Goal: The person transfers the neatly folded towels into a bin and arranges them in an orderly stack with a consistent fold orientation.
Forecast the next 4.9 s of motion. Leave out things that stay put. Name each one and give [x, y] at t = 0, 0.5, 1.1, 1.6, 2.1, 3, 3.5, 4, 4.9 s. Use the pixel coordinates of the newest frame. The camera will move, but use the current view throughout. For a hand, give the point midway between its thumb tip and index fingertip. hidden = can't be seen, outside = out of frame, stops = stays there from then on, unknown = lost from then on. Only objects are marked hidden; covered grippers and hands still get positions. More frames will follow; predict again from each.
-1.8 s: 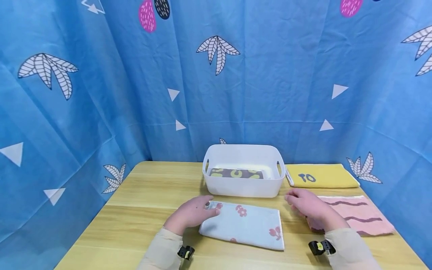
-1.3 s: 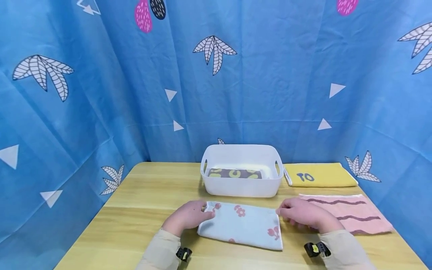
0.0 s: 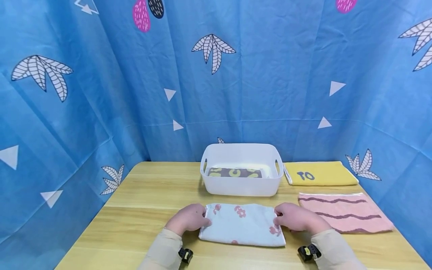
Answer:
pale blue floral towel: [242, 224] [242, 223] [241, 218] [242, 213] [241, 209] [240, 194] [241, 183] [240, 171] [240, 160]
left hand: [204, 224] [204, 221] [204, 216] [205, 211] [205, 207] [202, 192] [204, 182] [203, 171] [205, 161]
right hand: [275, 224] [275, 220] [274, 215] [276, 210] [276, 206] [276, 192] [276, 183] [275, 170] [270, 158]

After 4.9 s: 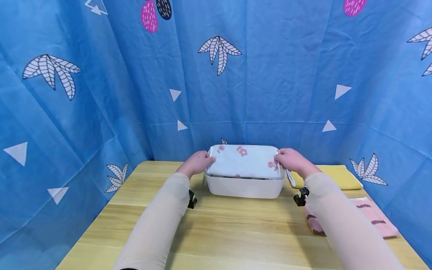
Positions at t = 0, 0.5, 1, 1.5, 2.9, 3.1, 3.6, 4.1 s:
pale blue floral towel: [244, 161] [243, 158] [244, 159] [244, 171] stops
right hand: [274, 160] [272, 158] [272, 158] [275, 157] [275, 160] [278, 162] [291, 174] [316, 195]

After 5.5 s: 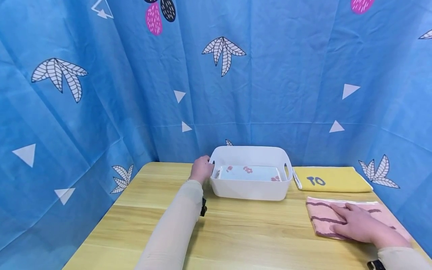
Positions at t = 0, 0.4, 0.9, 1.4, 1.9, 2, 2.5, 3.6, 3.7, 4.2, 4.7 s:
pink striped towel: [355, 220] [347, 221] [336, 223] [323, 224] [306, 225] [301, 225] [281, 225] [256, 224] stops
left hand: [210, 164] [209, 164] [209, 164] [209, 164] [209, 164] [209, 164] [209, 164] [210, 164] [210, 163] [206, 160] [206, 172]
right hand: [329, 216] [321, 218] [310, 221] [298, 222] [282, 225] [277, 225] [259, 226] [235, 223] [235, 223] [246, 222] [264, 209]

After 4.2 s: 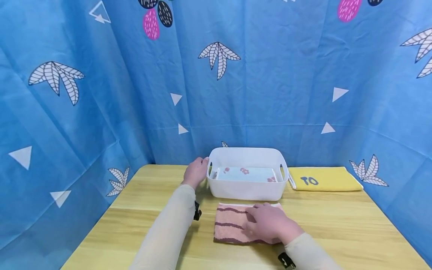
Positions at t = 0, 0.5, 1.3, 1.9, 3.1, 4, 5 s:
pink striped towel: [248, 224] [248, 224] [248, 224] [248, 224] [252, 224] [252, 223] [251, 212]
left hand: [203, 161] [203, 173] [210, 198] [213, 211] [214, 225] [214, 224] [210, 212]
right hand: [242, 221] [260, 208] [279, 207] [280, 213] [281, 221] [282, 219] [282, 210]

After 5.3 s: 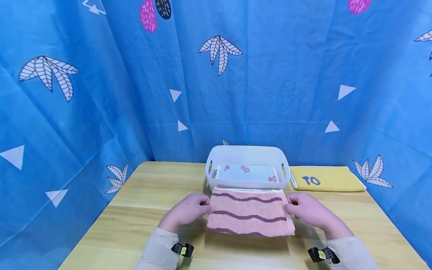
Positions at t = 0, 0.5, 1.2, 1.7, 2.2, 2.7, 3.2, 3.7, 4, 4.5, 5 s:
pink striped towel: [250, 212] [249, 208] [249, 200] [248, 188] [247, 171] [247, 164] [246, 160] [246, 161] [246, 161] [246, 161] [245, 173]
left hand: [208, 211] [205, 207] [206, 198] [207, 187] [209, 170] [211, 162] [212, 159] stops
right hand: [284, 210] [284, 205] [283, 197] [282, 186] [279, 169] [276, 163] stops

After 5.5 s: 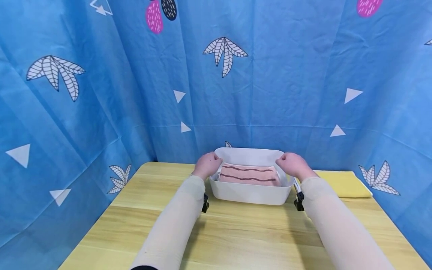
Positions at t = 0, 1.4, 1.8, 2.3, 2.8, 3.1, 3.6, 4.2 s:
left hand: [217, 161] [214, 161] [211, 161] [209, 165] stops
right hand: [280, 164] [279, 165] [279, 165] [280, 165] [278, 162] [281, 162] [291, 165] [306, 173]

